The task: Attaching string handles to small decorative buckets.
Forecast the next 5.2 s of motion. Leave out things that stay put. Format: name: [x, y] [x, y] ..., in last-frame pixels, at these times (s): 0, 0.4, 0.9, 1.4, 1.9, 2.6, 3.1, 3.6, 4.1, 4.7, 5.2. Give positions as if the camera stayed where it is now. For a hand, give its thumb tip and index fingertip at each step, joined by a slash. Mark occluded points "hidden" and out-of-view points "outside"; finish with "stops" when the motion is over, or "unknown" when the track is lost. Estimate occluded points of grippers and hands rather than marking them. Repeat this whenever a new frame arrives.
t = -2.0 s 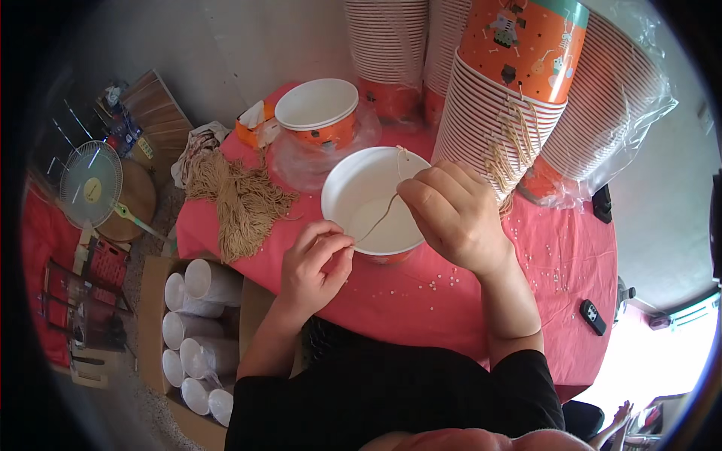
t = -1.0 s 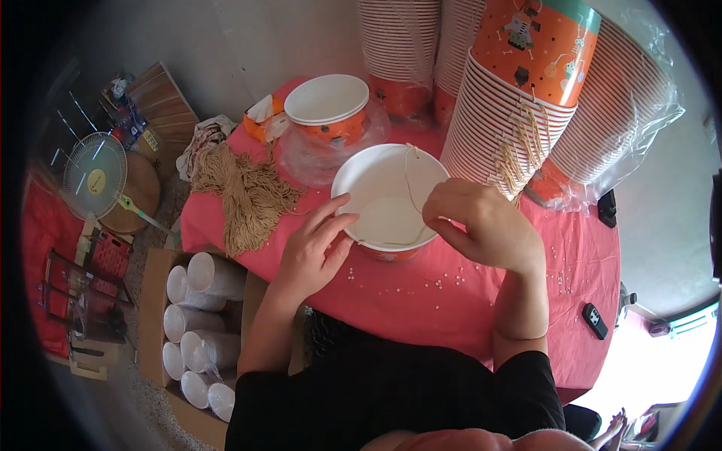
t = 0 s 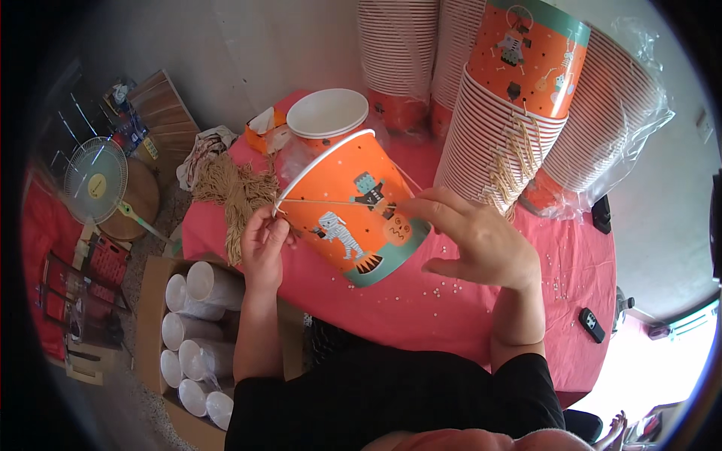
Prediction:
orange Halloween paper bucket: [352, 209] [351, 208] [433, 54] [495, 38] [535, 32] [530, 63] [532, 64] [528, 65] [524, 67] [526, 73] [531, 52]
tan twine string: [333, 203] [340, 179] [433, 120] [517, 77] [572, 55] [572, 89] hidden hidden hidden hidden hidden
left hand: [280, 221]/[282, 208] [275, 207]/[283, 194] [347, 213]/[347, 203] [363, 225]/[365, 217] [365, 230]/[367, 224] [369, 232]/[371, 230] [370, 232]/[372, 229] [370, 234]/[371, 231] [371, 235]/[373, 232] [371, 236]/[372, 232] [375, 232]/[375, 223]
right hand: [433, 262]/[409, 209] [412, 238]/[393, 201] [567, 9]/outside unknown

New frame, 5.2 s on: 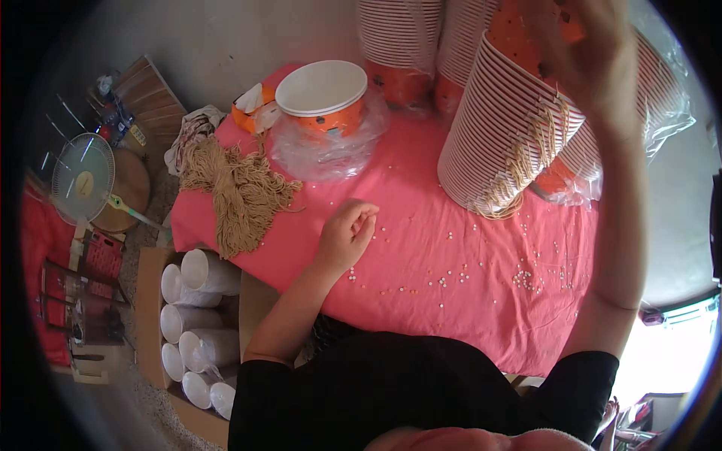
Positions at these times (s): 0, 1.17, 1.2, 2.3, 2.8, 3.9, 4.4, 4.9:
orange Halloween paper bucket: [322, 90] [343, 93] [343, 93] [343, 98] [340, 79] [393, 184] [399, 178] [396, 190]
orange Halloween paper bucket: [327, 121] [333, 137] [333, 138] [331, 143] [329, 134] [324, 104] stops
left hand: [379, 217]/[379, 207] [367, 136]/[299, 104] [366, 136]/[299, 105] [367, 142]/[298, 105] [366, 137]/[294, 104] [351, 134]/[282, 111] [343, 128]/[287, 109] [317, 128]/[295, 109]
right hand: [538, 9]/outside [361, 135]/[362, 129] [361, 134]/[362, 128] [357, 141]/[361, 137] [372, 106]/[372, 100] [440, 228]/[438, 212] [443, 231]/[435, 208] [446, 238]/[436, 231]

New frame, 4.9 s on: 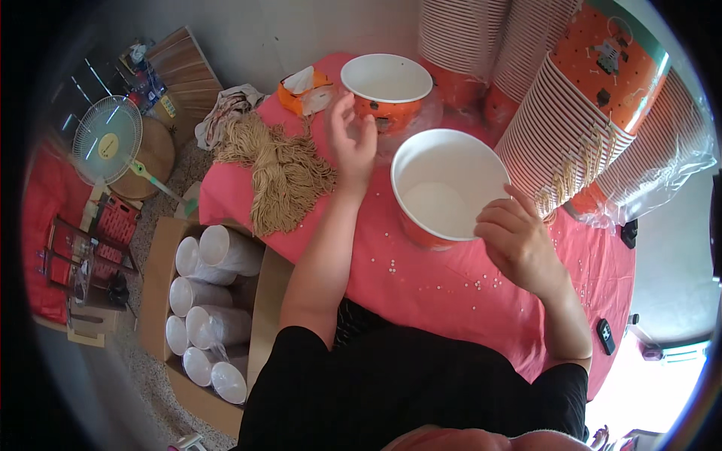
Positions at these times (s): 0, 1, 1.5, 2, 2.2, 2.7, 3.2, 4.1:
orange Halloween paper bucket: [448, 188] [464, 194] [467, 200] stops
tan twine string: hidden hidden hidden hidden hidden [329, 199] [359, 228] [372, 247]
left hand: [368, 119]/[349, 97] [338, 192]/[335, 189] [332, 209]/[330, 204] [306, 189]/[304, 186] [320, 194]/[319, 191] [322, 212]/[319, 209] [402, 274]/[402, 268] [428, 289]/[434, 269]
right hand: [489, 240]/[483, 232] [474, 260]/[471, 244] [474, 260]/[470, 244] [475, 263]/[468, 244] [476, 263]/[469, 244] [476, 263]/[469, 244] [446, 292]/[441, 264] [459, 290]/[462, 282]

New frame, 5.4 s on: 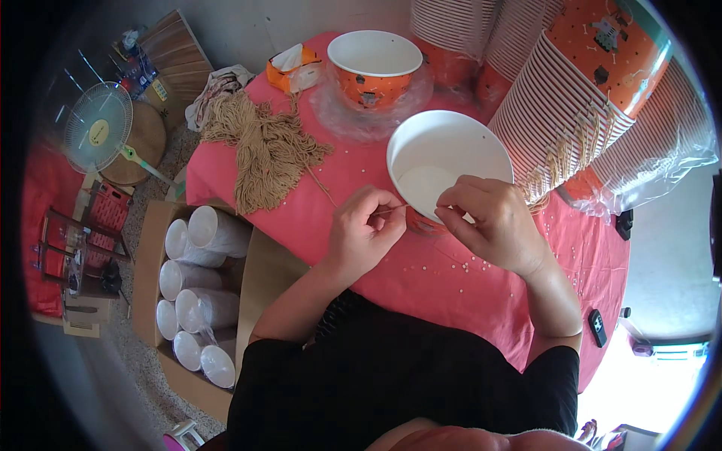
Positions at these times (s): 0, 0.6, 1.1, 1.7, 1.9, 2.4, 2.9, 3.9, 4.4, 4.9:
tan twine string: [389, 210] [400, 210] [481, 199] [454, 234] [451, 234] [451, 234] [442, 228] [442, 218] [439, 224] [444, 235]
left hand: [401, 209]/[393, 209] [405, 210]/[398, 206] [360, 217]/[364, 206] [373, 258]/[394, 253] [389, 249]/[405, 237] [401, 239]/[412, 225] [406, 229]/[402, 223] [431, 234]/[428, 230] [424, 225]/[423, 224] [422, 239]/[422, 232]
right hand: [446, 213]/[450, 208] [436, 197]/[431, 190] [661, 200]/[663, 191] [532, 292]/[535, 276] [481, 260]/[487, 241] [480, 242]/[482, 236] [481, 235]/[482, 229] [459, 223]/[458, 213] [456, 246]/[459, 232] [475, 239]/[477, 229]

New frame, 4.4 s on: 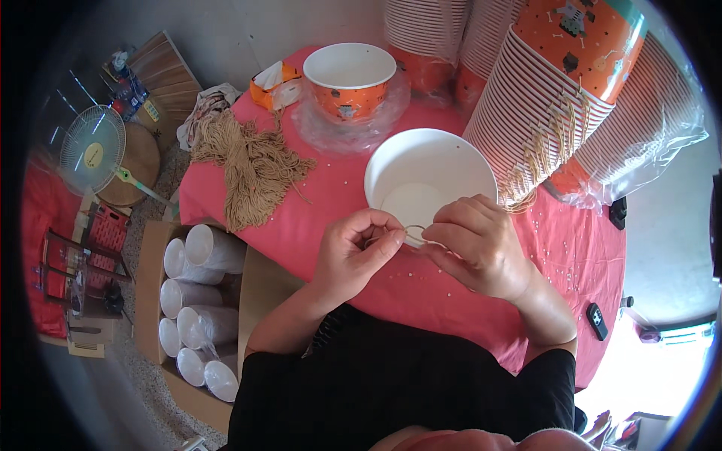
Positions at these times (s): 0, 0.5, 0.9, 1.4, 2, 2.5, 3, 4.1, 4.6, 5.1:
tan twine string: [415, 231] [420, 241] [410, 245] [410, 251] [415, 253] [396, 233] [396, 236] [412, 234] [420, 235] [432, 235]
left hand: [401, 233]/[400, 231] [400, 246]/[399, 239] [400, 248]/[401, 241] [403, 249]/[400, 243] [407, 247]/[404, 242] [391, 239]/[390, 231] [383, 237]/[392, 235] [399, 237]/[397, 231] [406, 256]/[406, 250] [421, 242]/[421, 229]
right hand: [434, 251]/[434, 238] [450, 243]/[451, 233] [418, 248]/[416, 233] [415, 248]/[419, 242] [421, 249]/[422, 246] [412, 246]/[416, 235] [410, 246]/[412, 236] [433, 237]/[437, 233] [443, 237]/[449, 226] [442, 253]/[441, 237]

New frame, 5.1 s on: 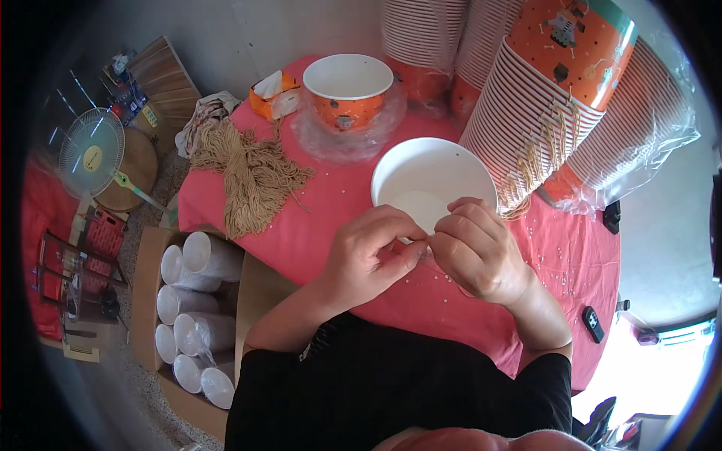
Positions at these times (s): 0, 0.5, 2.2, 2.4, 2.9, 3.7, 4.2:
tan twine string: [429, 241] [425, 233] [413, 201] [407, 229] [381, 201] stops
left hand: [418, 248]/[419, 235] [409, 242]/[409, 233] [401, 223]/[406, 195] [393, 233]/[395, 222] [314, 199]/[314, 197] [315, 206]/[312, 201] [303, 201]/[300, 197]
right hand: [438, 258]/[438, 243] [454, 246]/[449, 228] [471, 231]/[467, 222] [454, 247]/[449, 237] [483, 211]/[481, 205] [488, 208]/[489, 203] [479, 212]/[489, 209]

